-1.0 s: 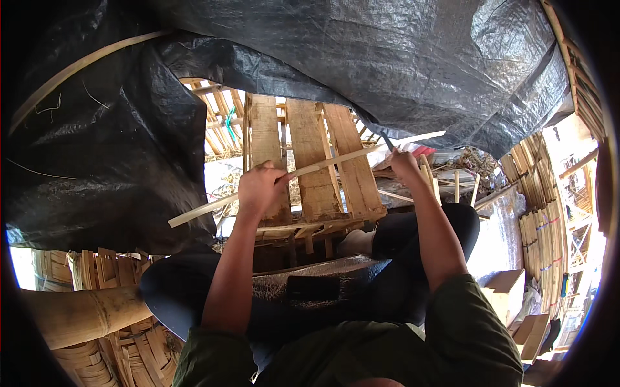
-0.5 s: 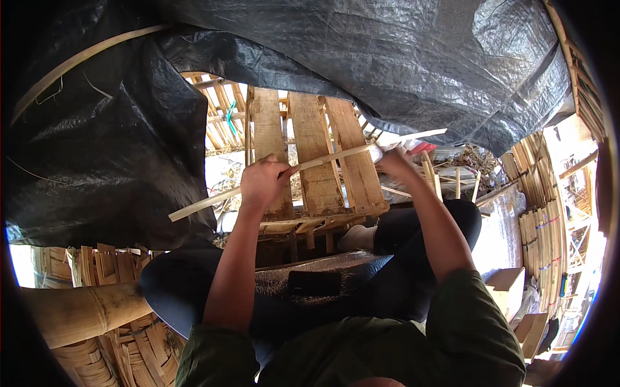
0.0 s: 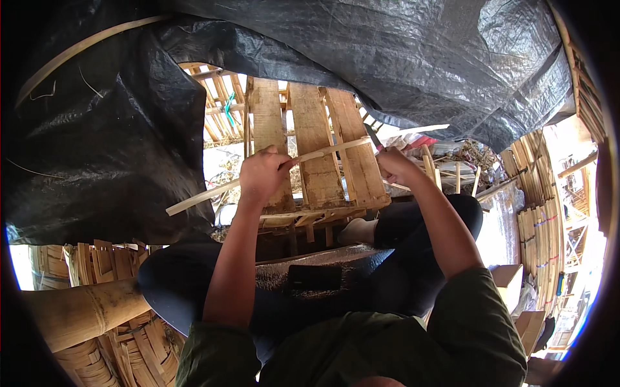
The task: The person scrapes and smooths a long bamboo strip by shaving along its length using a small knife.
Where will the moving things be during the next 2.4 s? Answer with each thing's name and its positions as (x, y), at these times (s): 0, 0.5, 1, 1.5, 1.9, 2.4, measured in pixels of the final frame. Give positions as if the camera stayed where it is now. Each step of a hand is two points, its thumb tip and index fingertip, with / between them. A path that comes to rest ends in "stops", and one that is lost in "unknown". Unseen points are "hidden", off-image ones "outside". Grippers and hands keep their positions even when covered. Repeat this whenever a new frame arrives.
small knife with pink handle: (378, 143) (387, 139) (374, 141) (347, 151) (352, 165) (370, 158)
right hand: (383, 145)/(383, 157) (385, 142)/(391, 156) (376, 146)/(379, 160) (357, 147)/(366, 164) (357, 164)/(369, 174) (383, 159)/(386, 161)

